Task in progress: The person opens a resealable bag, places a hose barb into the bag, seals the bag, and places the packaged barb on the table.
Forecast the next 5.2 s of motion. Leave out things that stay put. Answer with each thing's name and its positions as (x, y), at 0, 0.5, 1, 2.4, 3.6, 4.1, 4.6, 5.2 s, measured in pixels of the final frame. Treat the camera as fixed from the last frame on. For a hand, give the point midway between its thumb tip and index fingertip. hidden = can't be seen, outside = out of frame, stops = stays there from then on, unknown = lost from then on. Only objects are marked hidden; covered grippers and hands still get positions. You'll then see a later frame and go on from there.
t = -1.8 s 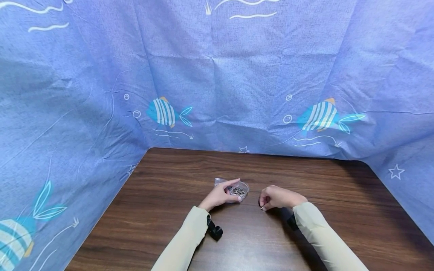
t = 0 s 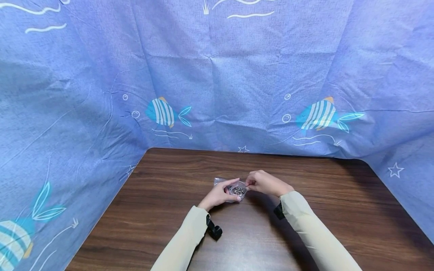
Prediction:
clear resealable plastic bag: (235, 190) (235, 189) (234, 189) (235, 191) (238, 189) (242, 186) stops
left hand: (240, 190) (240, 190) (240, 190) (237, 183) (233, 175) stops
right hand: (248, 189) (245, 188) (244, 188) (241, 206) (257, 184) (260, 174) (261, 172) (258, 175)

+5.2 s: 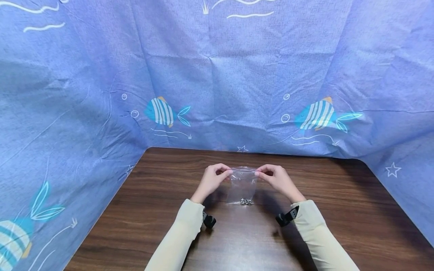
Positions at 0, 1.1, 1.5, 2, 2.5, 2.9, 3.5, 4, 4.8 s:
left hand: (232, 173) (232, 172) (234, 173) (233, 173) (236, 174) (237, 174) (238, 175) stops
right hand: (257, 175) (254, 174) (252, 174) (251, 175) (249, 175) stops

